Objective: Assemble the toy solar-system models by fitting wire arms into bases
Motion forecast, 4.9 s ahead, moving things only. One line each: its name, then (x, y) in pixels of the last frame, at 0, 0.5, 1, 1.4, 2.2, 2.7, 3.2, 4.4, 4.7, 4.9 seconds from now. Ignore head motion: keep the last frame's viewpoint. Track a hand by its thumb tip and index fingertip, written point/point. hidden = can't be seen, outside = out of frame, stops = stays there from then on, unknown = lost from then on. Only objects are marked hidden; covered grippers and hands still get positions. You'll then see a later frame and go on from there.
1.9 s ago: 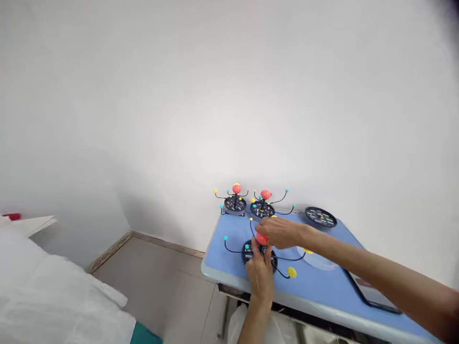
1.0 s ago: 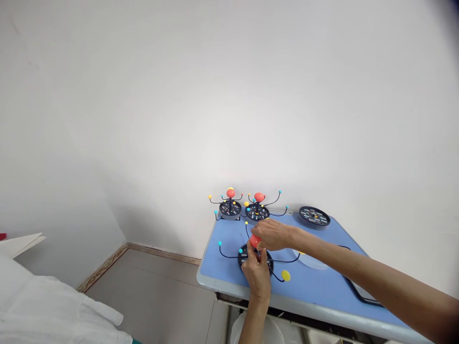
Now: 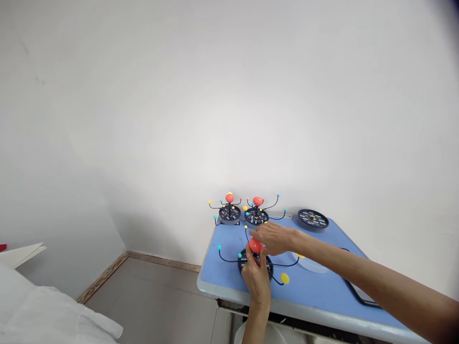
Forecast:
assembled solar-system model with red sun: (255, 261) (254, 261) (253, 262) (254, 263) (244, 270) (242, 272) (243, 272) (290, 249) (299, 249) (297, 249)
empty clear plastic tub: (313, 265) (313, 265) (312, 258) (311, 253) (299, 254) (304, 258) stops
left hand: (263, 250)/(249, 244) (264, 277)/(254, 266) (233, 280)/(238, 292) (241, 269)/(239, 278) (226, 276)/(227, 284) (227, 277)/(223, 278) (224, 279)/(226, 277) (266, 250)/(271, 249) (277, 249)/(282, 248) (276, 250)/(281, 250)
right hand: (263, 252)/(258, 242) (274, 228)/(271, 223) unknown

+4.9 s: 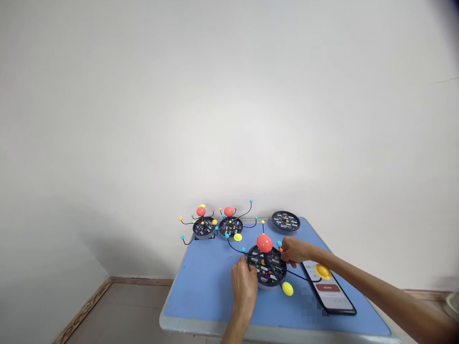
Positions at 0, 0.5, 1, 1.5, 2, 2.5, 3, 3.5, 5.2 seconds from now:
assembled solar-system model with red sun: (266, 262) (264, 262) (264, 263) (264, 264) (261, 282) (253, 287) (252, 287) (252, 289) hidden
empty clear plastic tub: (265, 278) (265, 278) (265, 278) (267, 286) (260, 315) (251, 326) hidden hidden hidden
round black printed base lid: (285, 221) (285, 221) (285, 221) (285, 221) (285, 221) (285, 221) (285, 220) (286, 221) (192, 280)
left hand: (246, 267)/(251, 264) (245, 266)/(250, 266) (245, 267)/(249, 265) (245, 270)/(250, 270) (238, 285)/(246, 286) (231, 290)/(239, 292) (235, 291)/(235, 291) (245, 296)/(243, 292) unknown
right hand: (288, 260)/(292, 264) (282, 260)/(288, 264) (273, 260)/(284, 265) (273, 262)/(286, 269) (283, 283)/(287, 291) (268, 280)/(280, 290) (292, 225)/(298, 232) (289, 227)/(293, 231) (194, 288)/(200, 290)

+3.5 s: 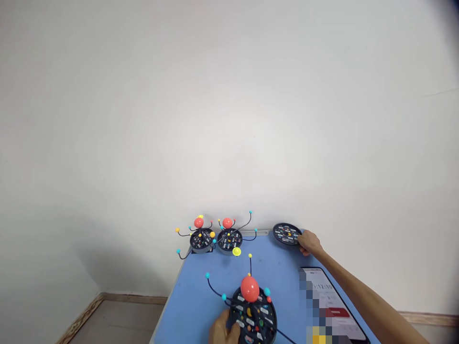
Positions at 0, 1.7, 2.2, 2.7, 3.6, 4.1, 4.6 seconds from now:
assembled solar-system model with red sun: (252, 312) hidden hidden (264, 303) (263, 310) (288, 272) (296, 245)
empty clear plastic tub: hidden hidden hidden hidden hidden (290, 300) (296, 263)
round black printed base lid: (288, 234) (187, 300) (185, 301) stops
right hand: (291, 241)/(296, 245) (189, 310)/(195, 312) unknown

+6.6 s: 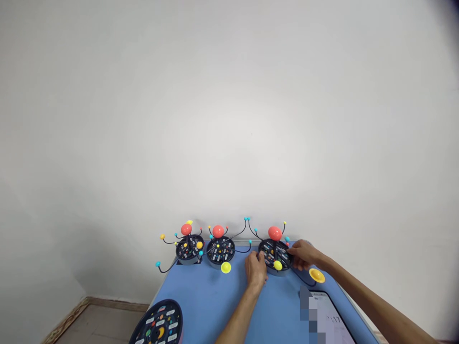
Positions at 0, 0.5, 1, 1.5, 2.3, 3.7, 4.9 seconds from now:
assembled solar-system model with red sun: (274, 251) (274, 252) (273, 252) (270, 252) (263, 256) (259, 257) (255, 259)
empty clear plastic tub: (274, 271) (274, 272) (273, 272) (270, 273) (264, 277) hidden hidden
round black printed base lid: (158, 326) (158, 326) (158, 326) (158, 326) (158, 326) (158, 326) (160, 343)
left hand: (260, 251)/(265, 259) (261, 252)/(265, 261) (257, 253)/(262, 259) (251, 258)/(259, 262) (249, 259)/(252, 264) (219, 286)/(229, 276) outside/(136, 331)
right hand: (282, 247)/(289, 259) (282, 248)/(289, 260) (282, 251)/(289, 262) (283, 257)/(290, 265) (279, 264)/(285, 271) (273, 263)/(280, 278) outside/(163, 309)

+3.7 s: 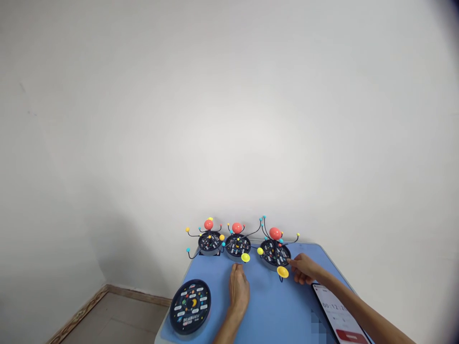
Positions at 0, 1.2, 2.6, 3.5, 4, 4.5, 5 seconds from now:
round black printed base lid: (190, 306) (194, 312) (212, 292) (257, 318) (256, 317) (259, 320) (259, 320)
clear plastic tub of planet parts: (191, 330) (191, 336) (210, 326) (209, 323) stops
left hand: (238, 274)/(246, 266) (195, 329)/(173, 301) outside/(185, 305) (205, 343)/(187, 305) outside/(188, 305) (208, 340)/(188, 305) outside/(190, 304)
right hand: (285, 258)/(293, 270) outside/(196, 285) (204, 304)/(207, 279) outside/(254, 295) (249, 337)/(250, 307) (207, 338)/(206, 331) (217, 316)/(217, 327)

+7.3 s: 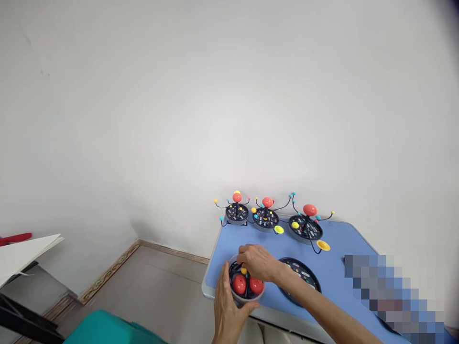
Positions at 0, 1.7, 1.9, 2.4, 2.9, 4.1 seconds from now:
short black rod: hidden (337, 290) (322, 271) (301, 268) (295, 270) (297, 272)
left hand: (245, 300)/(225, 265) (298, 330)/(290, 308) (288, 309)/(286, 291) (298, 304)/(281, 269) (298, 300)/(280, 265) (301, 302)/(282, 268)
right hand: (246, 265)/(241, 271) (321, 290)/(316, 293) (311, 270)/(308, 271) (300, 274)/(296, 278) (301, 278)/(295, 281) (300, 279)/(295, 282)

